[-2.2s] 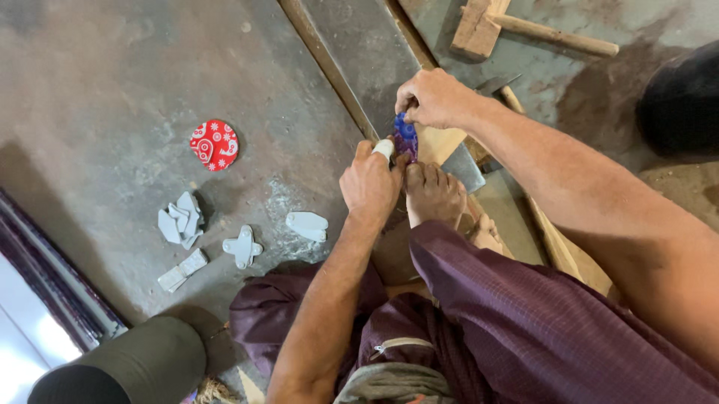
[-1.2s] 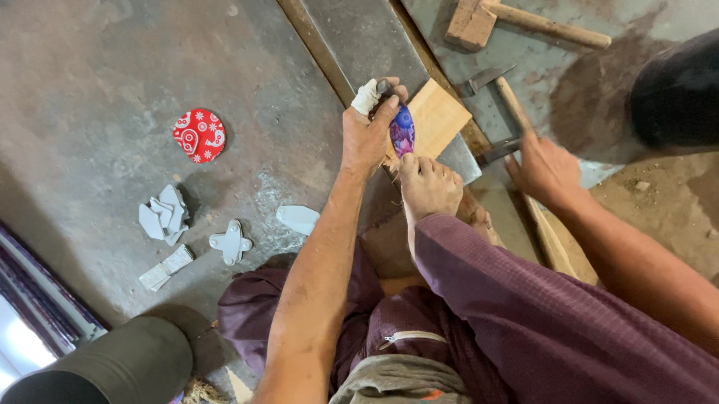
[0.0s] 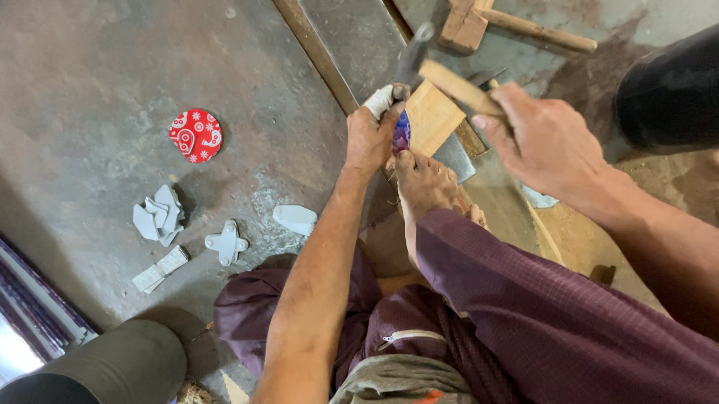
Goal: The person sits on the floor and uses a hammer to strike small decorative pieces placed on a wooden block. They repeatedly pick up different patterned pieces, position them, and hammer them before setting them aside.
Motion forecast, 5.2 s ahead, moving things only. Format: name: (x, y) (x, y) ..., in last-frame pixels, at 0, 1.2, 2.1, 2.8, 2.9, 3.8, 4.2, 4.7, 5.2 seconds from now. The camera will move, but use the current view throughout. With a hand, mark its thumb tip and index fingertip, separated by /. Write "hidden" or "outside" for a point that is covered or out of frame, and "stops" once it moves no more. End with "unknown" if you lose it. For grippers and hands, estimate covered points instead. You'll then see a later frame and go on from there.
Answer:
hammer with dark steel head and long pale wooden handle: (472, 99) (470, 114) (494, 96) (476, 126) (486, 110) (493, 122) (489, 135) (549, 128) (583, 149)
short steel punch: (399, 93) (403, 104) (409, 109) (413, 117) (413, 114) (415, 122) (417, 124) (418, 128) (420, 131)
oval metal pieces, purple-blue pattern with grey back: (401, 130) (401, 134) (404, 139) (405, 139) (405, 138) (405, 140) (403, 133) (403, 133) (400, 114)
left hand: (401, 105)/(400, 88) (403, 113)/(405, 97) (408, 120)/(409, 104) (411, 126)/(414, 111) (410, 126)/(415, 112) (411, 134)/(416, 119) (415, 136)/(415, 123) (415, 137)/(420, 122) (417, 141)/(422, 126)
right hand: (486, 126)/(497, 121) (484, 144)/(497, 138) (505, 135)/(521, 141) (495, 163)/(506, 160) (505, 152)/(515, 152) (511, 162)/(528, 164) (511, 177)/(522, 177) (560, 174)/(563, 173) (548, 177)/(557, 183)

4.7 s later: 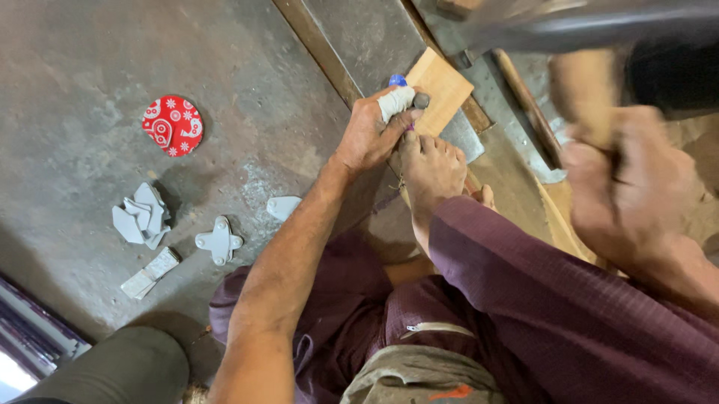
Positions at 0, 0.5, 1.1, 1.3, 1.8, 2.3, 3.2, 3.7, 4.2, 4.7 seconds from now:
hammer with dark steel head and long pale wooden handle: (586, 95) (632, 117) (497, 132) (626, 114) (658, 130) (592, 130) (454, 59) (404, 41) (394, 33) (475, 62)
short steel punch: (420, 102) (423, 105) (424, 111) (426, 109) (425, 111) (425, 115) (350, 75) (358, 67) (366, 59) (377, 62)
oval metal pieces, purple-blue pattern with grey back: (403, 109) (400, 88) (399, 87) (401, 88) (400, 87) (399, 89) (399, 79) (395, 106) stops
left hand: (417, 112)/(422, 95) (420, 117)/(424, 100) (421, 120)/(423, 103) (421, 119)/(424, 103) (421, 123)/(426, 104) (419, 126)/(421, 110) (385, 69)/(381, 66) (395, 133)/(377, 131) (373, 60)/(371, 44) (387, 67)/(391, 49)
right hand: (585, 146)/(587, 146) (572, 151)/(580, 157) (521, 169)/(535, 169) (585, 156)/(595, 161) (590, 154)/(579, 182) (553, 152)/(548, 156) (422, 94)/(437, 80) (395, 79)/(405, 58) (394, 75)/(408, 50) (480, 85)/(500, 90)

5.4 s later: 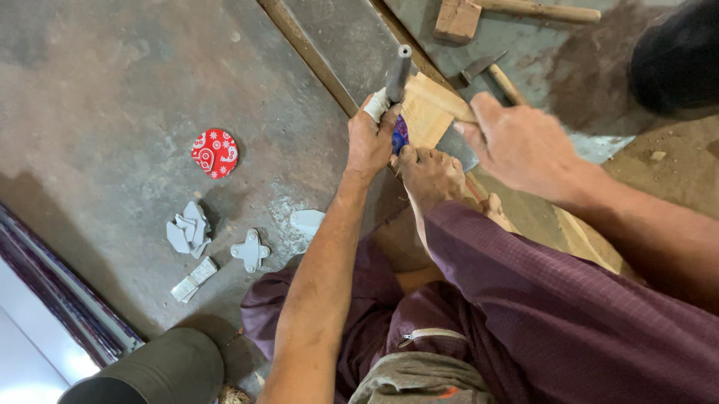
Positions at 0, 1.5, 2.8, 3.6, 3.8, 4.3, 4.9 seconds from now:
hammer with dark steel head and long pale wooden handle: (452, 104) (473, 96) (470, 119) (471, 136) (491, 125) (547, 86) (550, 120)
short steel punch: (394, 100) (401, 106) (411, 115) (414, 121) (426, 140) (405, 121) (407, 127)
oval metal pieces, purple-blue pattern with grey back: (399, 131) (400, 135) (404, 139) (393, 111) (396, 122) (400, 137) (400, 133)
left hand: (395, 107)/(395, 91) (402, 115)/(403, 101) (409, 125)/(411, 112) (410, 132)/(411, 115) (412, 149)/(421, 133) (404, 134)/(405, 118) (406, 137)/(408, 120)
right hand: (459, 127)/(486, 127) (484, 132)/(505, 140) (486, 153)/(505, 154) (487, 155)/(508, 148) (499, 158)/(518, 153) (534, 127)/(542, 128) (521, 153)/(526, 149)

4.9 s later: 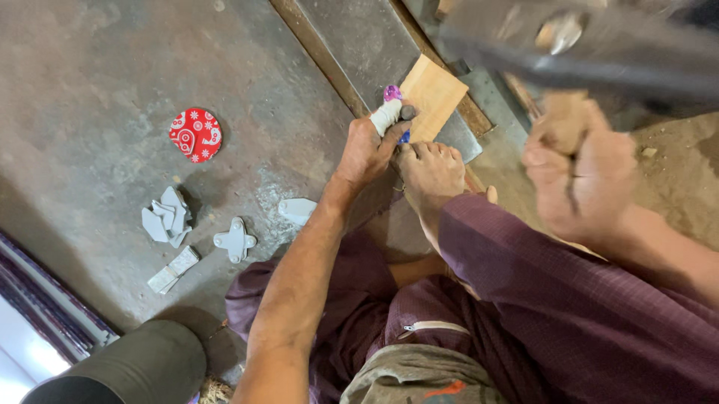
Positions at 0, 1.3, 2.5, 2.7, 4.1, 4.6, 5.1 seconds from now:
hammer with dark steel head and long pale wooden handle: (565, 112) (562, 103) (497, 106) (502, 88) (429, 223) stops
short steel punch: (407, 113) (410, 120) (396, 82) (387, 82) (263, 142) hidden hidden
oval metal pieces, purple-blue pattern with grey back: (399, 119) (399, 118) (399, 118) (398, 116) hidden (254, 173) (254, 173)
left hand: (405, 124)/(409, 105) (406, 132)/(411, 117) (397, 97)/(402, 85) (390, 91)/(397, 84) (285, 130)/(271, 138) (279, 190)/(273, 177) (297, 229)/(298, 209)
right hand: (533, 145)/(535, 142) (553, 154)/(552, 163) (506, 149)/(521, 143) (509, 133)/(513, 129) unknown

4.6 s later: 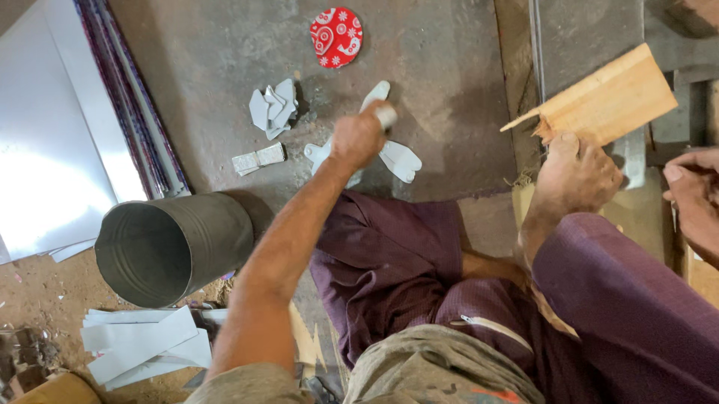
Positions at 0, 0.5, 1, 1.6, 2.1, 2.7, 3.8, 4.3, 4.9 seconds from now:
short steel punch: hidden hidden hidden hidden hidden hidden (498, 125) (527, 103) (521, 65)
oval metal pieces, purple-blue pattern with grey back: (399, 160) (399, 171) (395, 171) (526, 199) (538, 212) (548, 204) (601, 104) (590, 91) (582, 100)
left hand: (383, 129)/(384, 114) (382, 175)/(393, 156) (378, 172)/(384, 162) (507, 181)/(516, 167) (518, 192)/(528, 166) (492, 160)/(530, 161) (529, 123)/(521, 113) (545, 107)/(551, 81) (554, 67)/(535, 69)
right hand: (670, 162)/(666, 174) (663, 168)/(661, 178) (651, 169)/(651, 174) (497, 242)/(511, 155) (503, 235)/(501, 161) (504, 241)/(516, 149) (595, 90)/(589, 88) (574, 67)/(570, 55) (571, 75)/(578, 62)

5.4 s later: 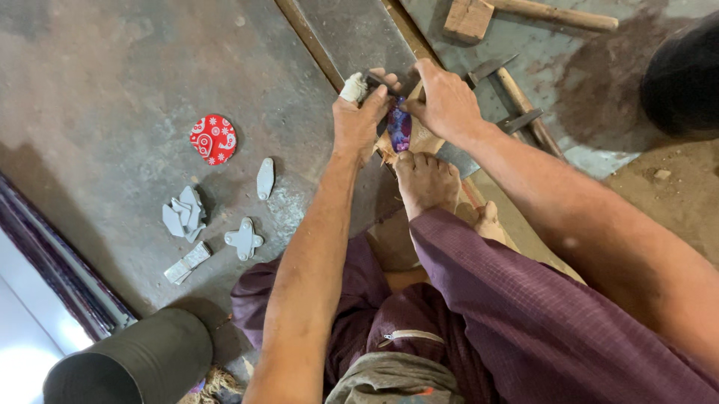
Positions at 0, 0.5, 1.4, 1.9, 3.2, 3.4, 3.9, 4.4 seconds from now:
hammer with dark steel head and long pale wooden handle: (524, 135) (530, 173) (459, 102) (470, 91) (564, 63) (469, 106) (487, 103) (455, 131)
short steel punch: (379, 84) (393, 83) (405, 92) (405, 92) (411, 99) (414, 104) (394, 96) (411, 107)
left hand: (383, 85)/(381, 68) (401, 93)/(403, 79) (403, 103)/(406, 86) (405, 103)/(407, 91) (409, 111)/(412, 95) (412, 115)/(415, 100) (401, 108)/(402, 92) (412, 117)/(410, 98)
right hand: (408, 107)/(417, 77) (511, 162)/(536, 140) (484, 120)/(501, 114) (494, 118)/(507, 115) (550, 112)/(555, 105) (506, 135)/(517, 132) (513, 137)/(533, 145) (491, 149)/(508, 144)

